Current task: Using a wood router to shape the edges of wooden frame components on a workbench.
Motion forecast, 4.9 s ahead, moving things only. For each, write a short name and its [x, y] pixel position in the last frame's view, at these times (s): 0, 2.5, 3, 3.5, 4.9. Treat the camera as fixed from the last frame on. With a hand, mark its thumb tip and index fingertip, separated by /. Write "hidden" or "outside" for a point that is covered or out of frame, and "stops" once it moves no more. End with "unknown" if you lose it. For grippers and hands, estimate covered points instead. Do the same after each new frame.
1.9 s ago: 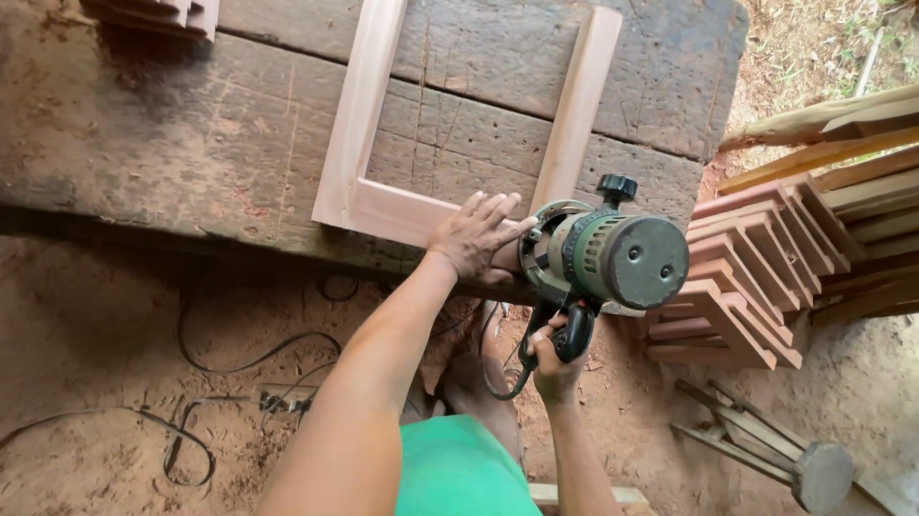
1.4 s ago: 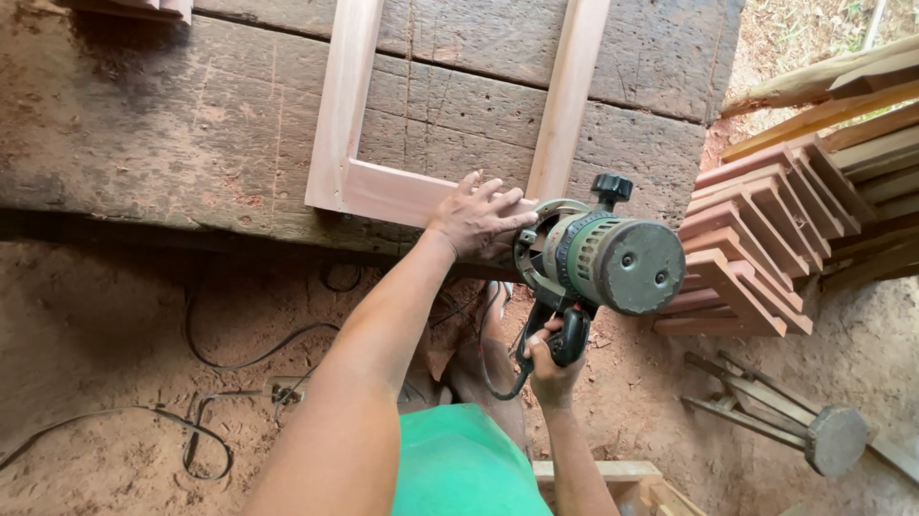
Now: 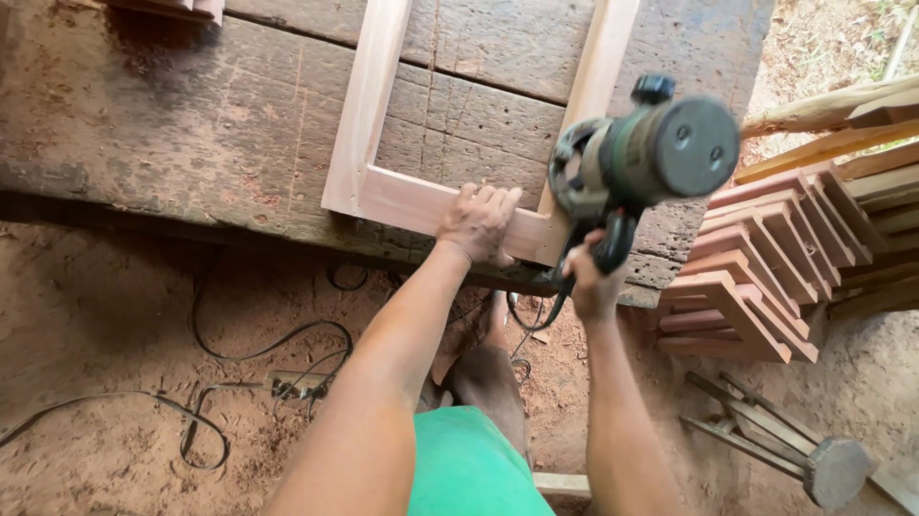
green wood router: [639, 165] hidden hidden [689, 280] [664, 176]
U-shaped wooden frame: [438, 212] [432, 172] [444, 9] [482, 12] outside
left hand: [507, 258]/[516, 188] [534, 243]/[539, 207] [457, 246]/[421, 212] [443, 281]/[395, 225] [378, 181]/[320, 159]

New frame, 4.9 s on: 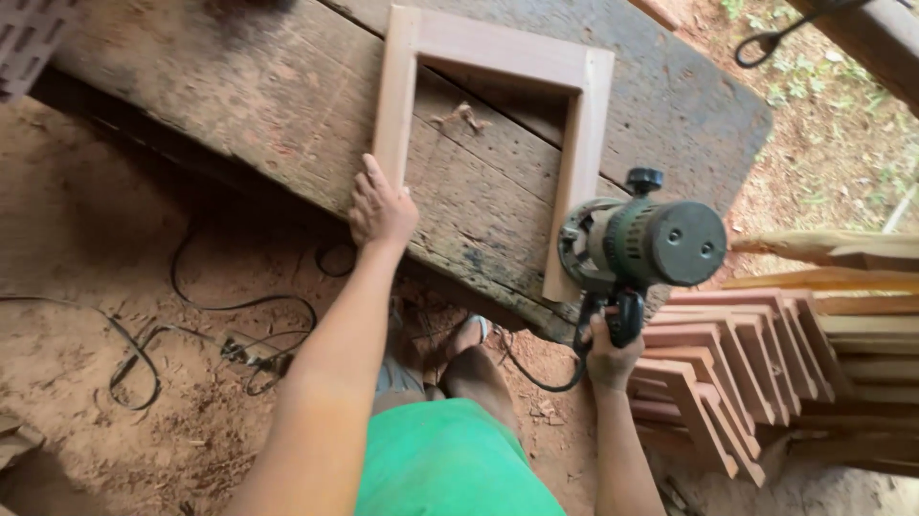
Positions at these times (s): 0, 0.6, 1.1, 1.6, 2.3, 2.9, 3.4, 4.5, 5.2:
green wood router: [642, 247] [635, 262] [629, 287] [624, 294] [626, 270] [637, 200] [629, 128] [616, 22] outside
U-shaped wooden frame: [500, 50] [496, 58] [562, 167] [565, 165] [553, 146] [481, 61] [472, 55] [453, 38] [461, 37]
left hand: [403, 189]/[363, 155] [409, 193]/[370, 160] [404, 187]/[369, 156] [406, 184]/[373, 151] [400, 187]/[369, 156] [408, 199]/[376, 170] [400, 197]/[377, 169] [396, 194]/[371, 165] [395, 191]/[369, 165]
right hand: [597, 312]/[603, 312] [578, 330]/[591, 321] [580, 356]/[591, 346] [574, 360]/[584, 350] [576, 339]/[588, 325] [592, 277]/[606, 265] [596, 209]/[605, 194] [605, 102]/[615, 82] [605, 77]/[617, 57]

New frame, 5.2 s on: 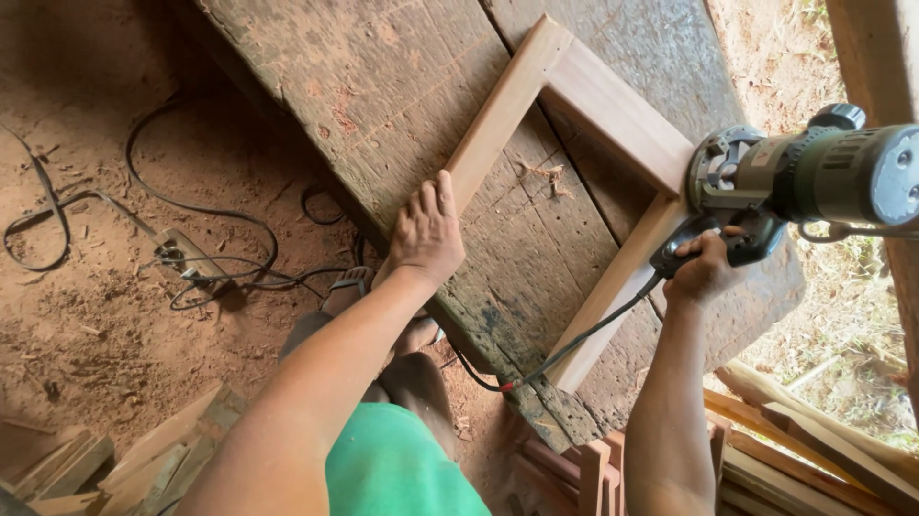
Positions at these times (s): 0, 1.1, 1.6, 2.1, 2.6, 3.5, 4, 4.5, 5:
green wood router: [793, 178] [688, 334] [711, 314] [785, 230] [720, 311] [591, 433] [590, 427] [590, 422] [598, 435]
U-shaped wooden frame: [622, 115] [666, 119] [671, 123] [669, 127] [678, 155] [739, 148] [754, 144] [604, 100] [599, 89]
left hand: [449, 211]/[440, 169] [462, 206]/[452, 156] [462, 209]/[454, 158] [466, 204]/[459, 153] [474, 198]/[468, 145] [499, 186]/[493, 134] [507, 180]/[501, 131] [545, 341]/[546, 310] [609, 303]/[585, 288]
right hand: [710, 235]/[735, 227] [606, 376]/[645, 364] [630, 356]/[655, 354] [695, 289]/[696, 302] [631, 357]/[649, 359] [516, 487]/[539, 479] unknown

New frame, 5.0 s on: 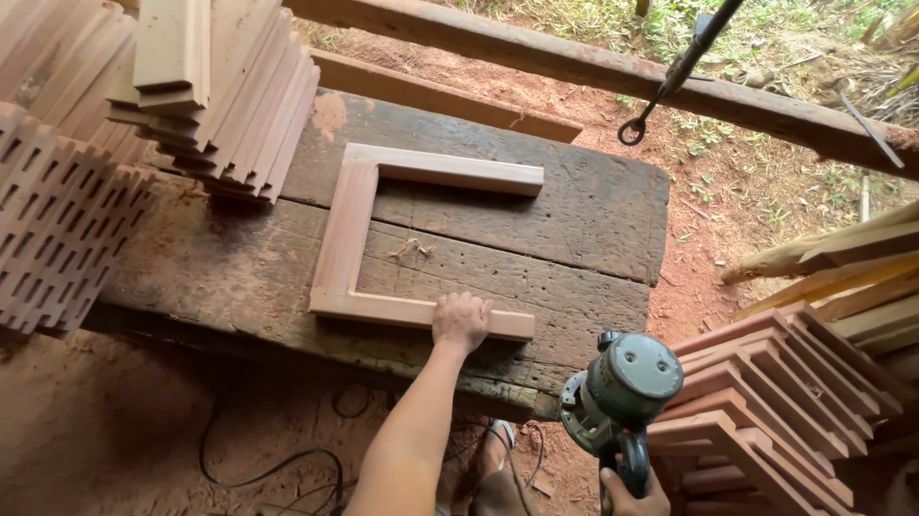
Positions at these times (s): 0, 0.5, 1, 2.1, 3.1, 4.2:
green wood router: [619, 390] [580, 357] [581, 329] [579, 314] [583, 288] [577, 305]
U-shaped wooden frame: [346, 229] [341, 231] [325, 245] [350, 305] [332, 306] [336, 301]
left hand: [489, 302]/[475, 310] [487, 307]/[475, 314] [517, 350]/[517, 322] [540, 323]/[537, 312] [526, 312]/[521, 299] [530, 317]/[530, 307]
right hand: [610, 476]/[618, 462] [571, 449]/[581, 428] [564, 412]/[570, 399] [564, 394]/[571, 380] [586, 366]/[593, 355] [563, 381]/[572, 371]

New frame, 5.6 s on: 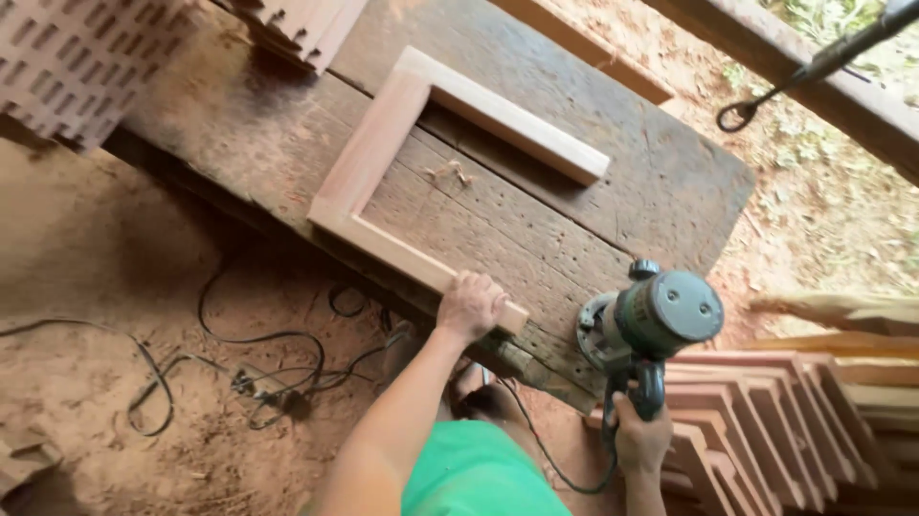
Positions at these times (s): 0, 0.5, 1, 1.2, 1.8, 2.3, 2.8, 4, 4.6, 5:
green wood router: [648, 320] [641, 351] [650, 306] [655, 249] [646, 194] [645, 185] [644, 196] [660, 181] [647, 196] [638, 212]
U-shaped wooden frame: [375, 140] [383, 163] [378, 176] [378, 178] [369, 168] [369, 171] [375, 179] [375, 178] [380, 175] [386, 178]
left hand: [505, 293]/[495, 295] [548, 213]/[542, 217] [585, 177]/[585, 177] [584, 183]/[585, 176] [590, 203]/[597, 177] [583, 190]/[589, 184] [589, 202]/[595, 193] [594, 193]/[595, 183] [590, 204]/[594, 193] [585, 203]/[586, 185]
right hand: [621, 398]/[630, 386] [601, 420]/[610, 410] [601, 379]/[617, 372] [601, 313]/[616, 305] [603, 261]/[614, 249] [602, 254]/[611, 244] [592, 261]/[607, 253] [620, 255]/[633, 244] [593, 260]/[606, 252] [589, 273]/[601, 265]

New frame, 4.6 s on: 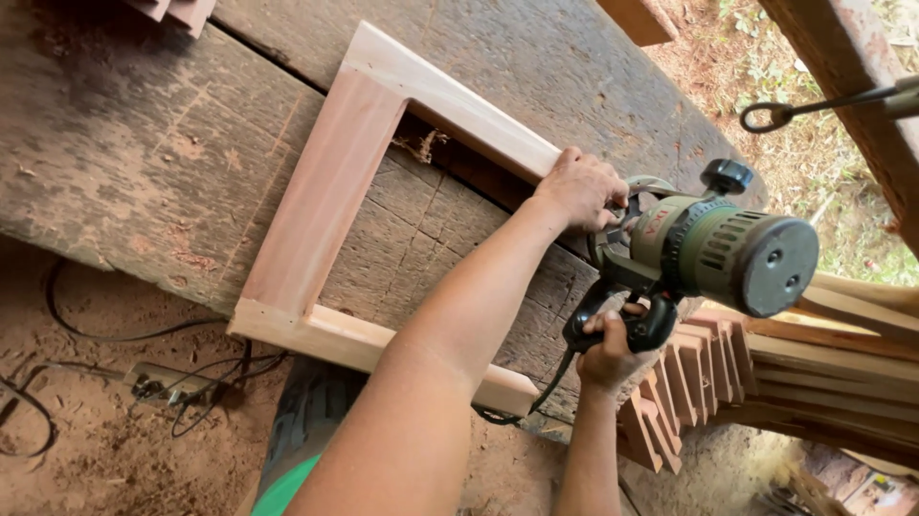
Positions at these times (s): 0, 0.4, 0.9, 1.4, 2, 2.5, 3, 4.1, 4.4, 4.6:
green wood router: [701, 249] [685, 271] [642, 329] [613, 368] [613, 394] [628, 417] [620, 439] [588, 391] [571, 393] [573, 391]
U-shaped wooden frame: [329, 188] [334, 184] [337, 186] [333, 193] outside [275, 443] [241, 389] [286, 278] [274, 286] [273, 299]
left hand: [616, 222]/[622, 206] [610, 220]/[612, 186] [614, 215]/[616, 177] [565, 146]/[559, 153] [640, 366]/[621, 365] [667, 386]/[651, 391] [669, 358]/[640, 364] [691, 311]/[694, 311] [695, 317]/[703, 311] [692, 320]/[693, 318]
right hand: [615, 313]/[633, 308] [611, 336]/[627, 329] unknown

